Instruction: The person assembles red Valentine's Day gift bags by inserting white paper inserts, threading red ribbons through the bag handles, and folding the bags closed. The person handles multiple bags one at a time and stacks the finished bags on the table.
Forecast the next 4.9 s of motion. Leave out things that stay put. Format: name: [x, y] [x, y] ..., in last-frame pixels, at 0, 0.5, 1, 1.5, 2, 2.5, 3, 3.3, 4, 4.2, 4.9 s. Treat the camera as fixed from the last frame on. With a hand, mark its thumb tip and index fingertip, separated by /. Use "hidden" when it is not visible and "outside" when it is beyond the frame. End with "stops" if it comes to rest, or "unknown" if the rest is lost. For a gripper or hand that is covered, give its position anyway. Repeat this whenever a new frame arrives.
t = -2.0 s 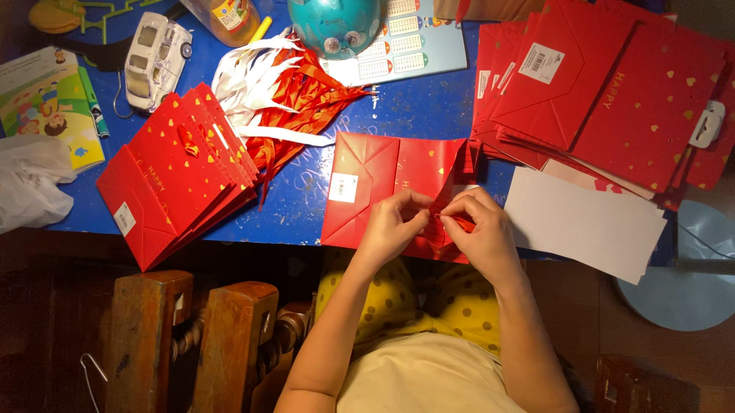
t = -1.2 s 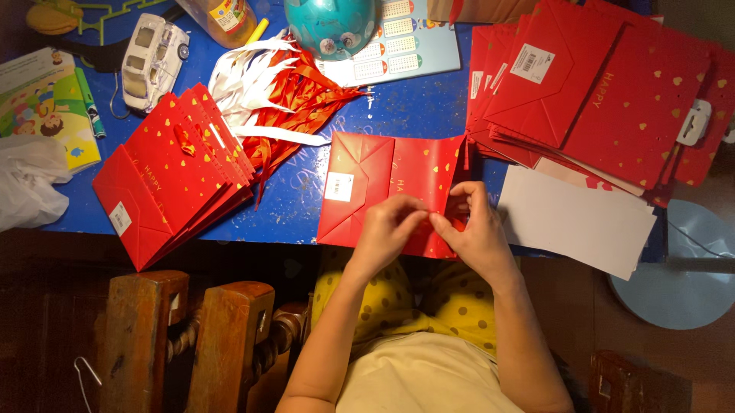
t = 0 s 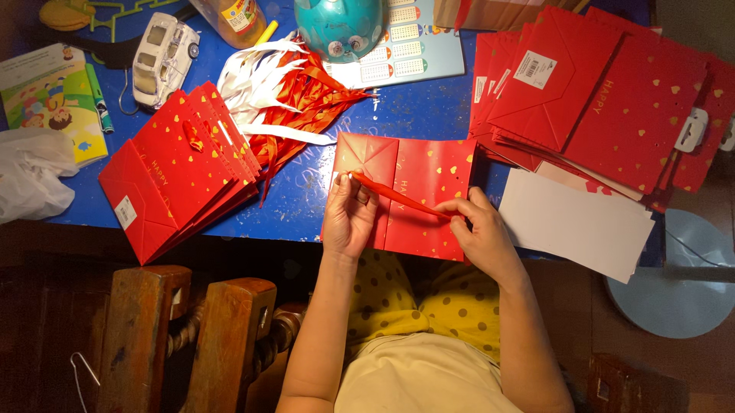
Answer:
red ribbon: [397, 197] [394, 193] [417, 216] [427, 210] [431, 208] [435, 208] [437, 201] [443, 199] [477, 182] [476, 195] [433, 193]
left hand: [342, 180]/[344, 177] [347, 164]/[353, 162] [421, 162]/[426, 154] [444, 183]/[442, 177] [448, 182]/[444, 177] [447, 183]/[445, 182] [435, 175]/[445, 171] [441, 176]/[449, 179] [469, 223]/[454, 177] [459, 211]/[447, 175] [426, 225]/[440, 186]
right hand: [454, 218]/[440, 207] [457, 225]/[437, 219] [459, 212]/[473, 169] [460, 207]/[463, 181] [463, 204]/[460, 182] [462, 187]/[462, 179] [483, 177]/[482, 176] [512, 179]/[508, 175] [527, 188]/[527, 182] [531, 196]/[524, 193] [449, 221]/[443, 200]

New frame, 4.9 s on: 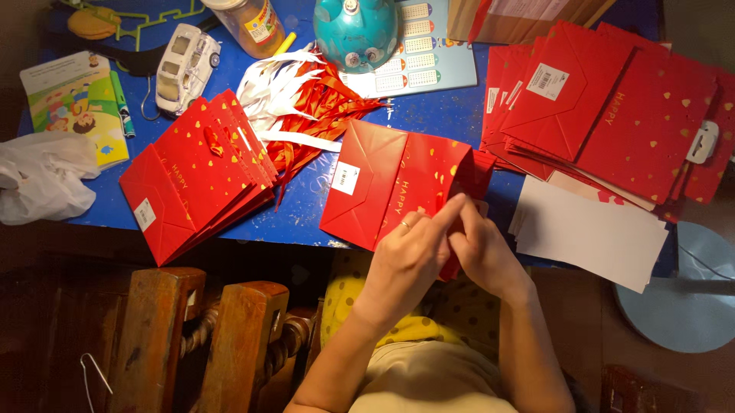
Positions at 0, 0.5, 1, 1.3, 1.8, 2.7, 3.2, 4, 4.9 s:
red gift bag with gold hearts: [404, 193] [393, 210] [432, 213] [421, 210] [420, 205] [406, 191] [416, 192] [405, 195] [387, 203]
red ribbon: [443, 202] [431, 204] [459, 223] [463, 220] [472, 213] hidden hidden hidden hidden
red ribbon: hidden hidden hidden hidden hidden hidden [383, 99] [622, 177] [492, 230]
left hand: [438, 233]/[453, 194] [434, 239]/[448, 203] [449, 264]/[469, 239] [432, 249]/[445, 225] [475, 252]/[477, 222] outside/[520, 409] outside [446, 231]/[447, 225] [440, 238]/[422, 242]
right hand: [459, 229]/[453, 210] [442, 220]/[436, 223] [454, 244]/[442, 228] [509, 239]/[508, 216] [480, 229]/[476, 229] [470, 207]/[438, 191] [401, 105]/[402, 93] [666, 206]/[668, 186] [522, 228]/[517, 215]

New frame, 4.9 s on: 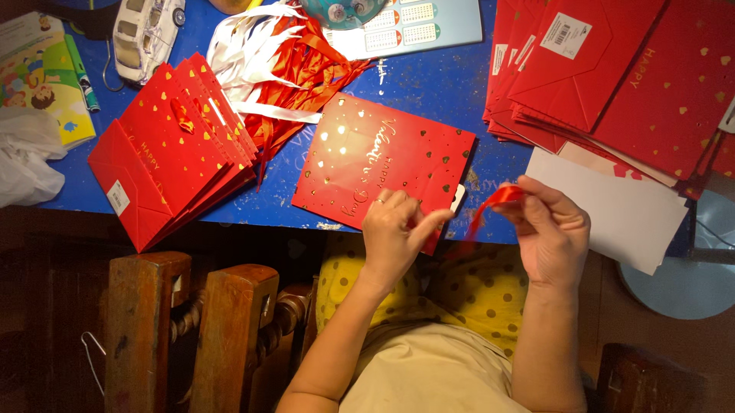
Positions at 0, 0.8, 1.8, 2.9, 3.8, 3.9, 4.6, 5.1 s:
red ribbon: [496, 201] [474, 222] [432, 214] [398, 204] [404, 182] [405, 179] [394, 190] [396, 190]
left hand: [441, 210]/[421, 215] [425, 216]/[410, 183] [403, 196]/[402, 205] [366, 199]/[353, 182] [409, 183]/[390, 158] [407, 182]/[395, 157] [374, 161]/[370, 166] [382, 158]/[370, 170]
right hand: [529, 199]/[524, 184] [478, 195]/[477, 193] [427, 210]/[430, 204] [426, 213]/[422, 201] [435, 195]/[438, 186] [435, 196]/[432, 188] [419, 207]/[423, 185] [425, 215]/[415, 206]

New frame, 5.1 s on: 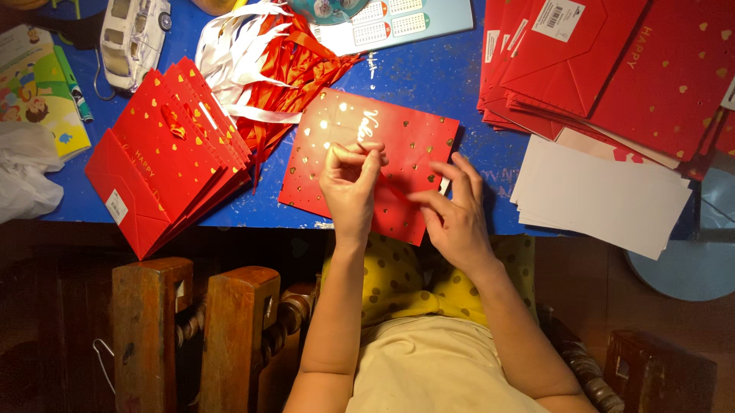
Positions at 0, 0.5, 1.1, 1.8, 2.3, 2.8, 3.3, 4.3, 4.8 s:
red gift bag with gold hearts: [369, 165] [370, 166] [369, 168] [367, 169] [366, 168] [368, 168] [369, 171] [379, 162] [389, 161]
red ribbon: [393, 184] [397, 179] [396, 192] [408, 202] [408, 198] [404, 182] [418, 175] [411, 198] [415, 180]
left hand: [376, 152]/[365, 164] [383, 147]/[386, 135] [393, 148]/[396, 142] [417, 164]/[410, 168] [418, 161]/[411, 167] [407, 143]/[412, 145] [407, 149]/[414, 155] [414, 198]/[409, 183] [406, 207]/[403, 199]
right hand: [424, 207]/[413, 199] [423, 208]/[419, 198] [433, 203]/[436, 183] [451, 175]/[454, 151] [437, 169]/[438, 156] [437, 165]/[440, 162] [465, 151]/[467, 153] [447, 228]/[433, 223] [421, 211]/[422, 201]

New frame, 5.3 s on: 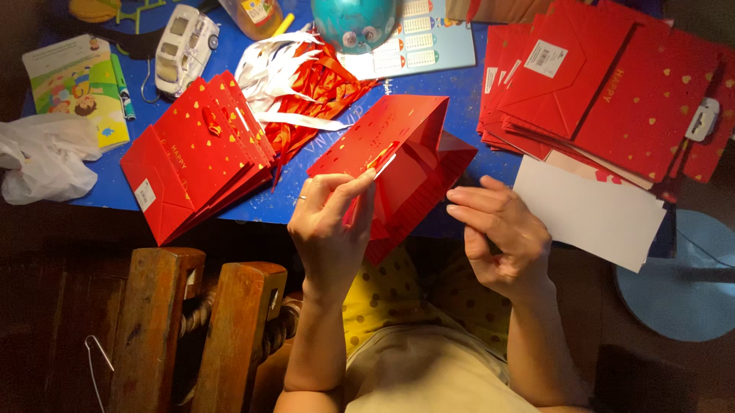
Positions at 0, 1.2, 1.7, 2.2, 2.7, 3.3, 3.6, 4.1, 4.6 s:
red gift bag with gold hearts: [388, 170] [413, 164] [416, 152] [403, 154] stops
red ribbon: hidden hidden [474, 136] [456, 140] stops
left hand: [372, 183]/[370, 174] [359, 210]/[343, 192] [404, 198]/[398, 173] [350, 223]/[344, 220] [264, 211]/[266, 210] [269, 197]/[272, 201] [346, 206]/[336, 209] [386, 203]/[380, 205] [423, 198]/[410, 171]
right hand: [467, 219]/[452, 209] [505, 177]/[511, 169] [491, 179]/[496, 152] [419, 190]/[412, 172] [329, 225]/[315, 213] [333, 219]/[318, 197] [356, 210]/[349, 188] [399, 202]/[398, 191] [445, 170]/[435, 160]

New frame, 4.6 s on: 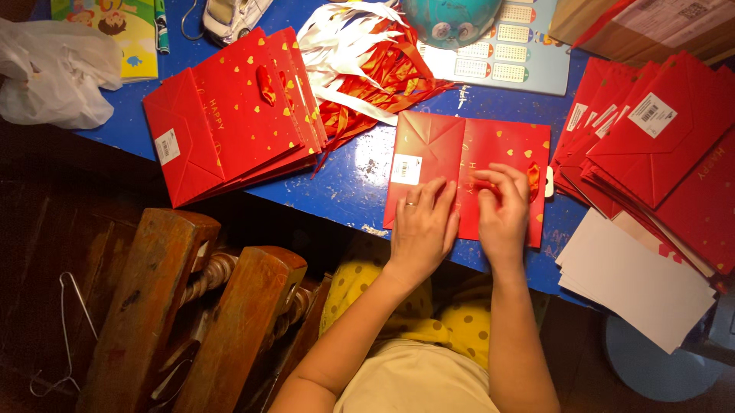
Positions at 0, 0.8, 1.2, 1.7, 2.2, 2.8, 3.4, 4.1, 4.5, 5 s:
red gift bag with gold hearts: [467, 178] [467, 178] [467, 178] [467, 178] [462, 170] [475, 170] [288, 82] [266, 106] [247, 86] [243, 115]
red ribbon: [533, 181] [533, 181] [533, 181] [533, 181] [526, 172] [544, 170] [356, 52] [327, 86] [314, 56] [299, 88]
left hand: [457, 213]/[453, 182] [458, 209]/[449, 177] [460, 209]/[453, 168] [460, 201]/[450, 164] [479, 234]/[458, 177] [475, 221]/[484, 179] [348, 189]/[346, 147] [356, 184]/[343, 140] [345, 185]/[337, 157] [375, 191]/[371, 158]
right hand: [485, 189]/[478, 176] [471, 193]/[468, 176] [470, 193]/[470, 170] [472, 193]/[482, 155] [512, 213]/[528, 189] [536, 208]/[573, 173] [381, 109]/[409, 59] [355, 128]/[353, 106] [354, 115]/[350, 87] [400, 153]/[392, 144]

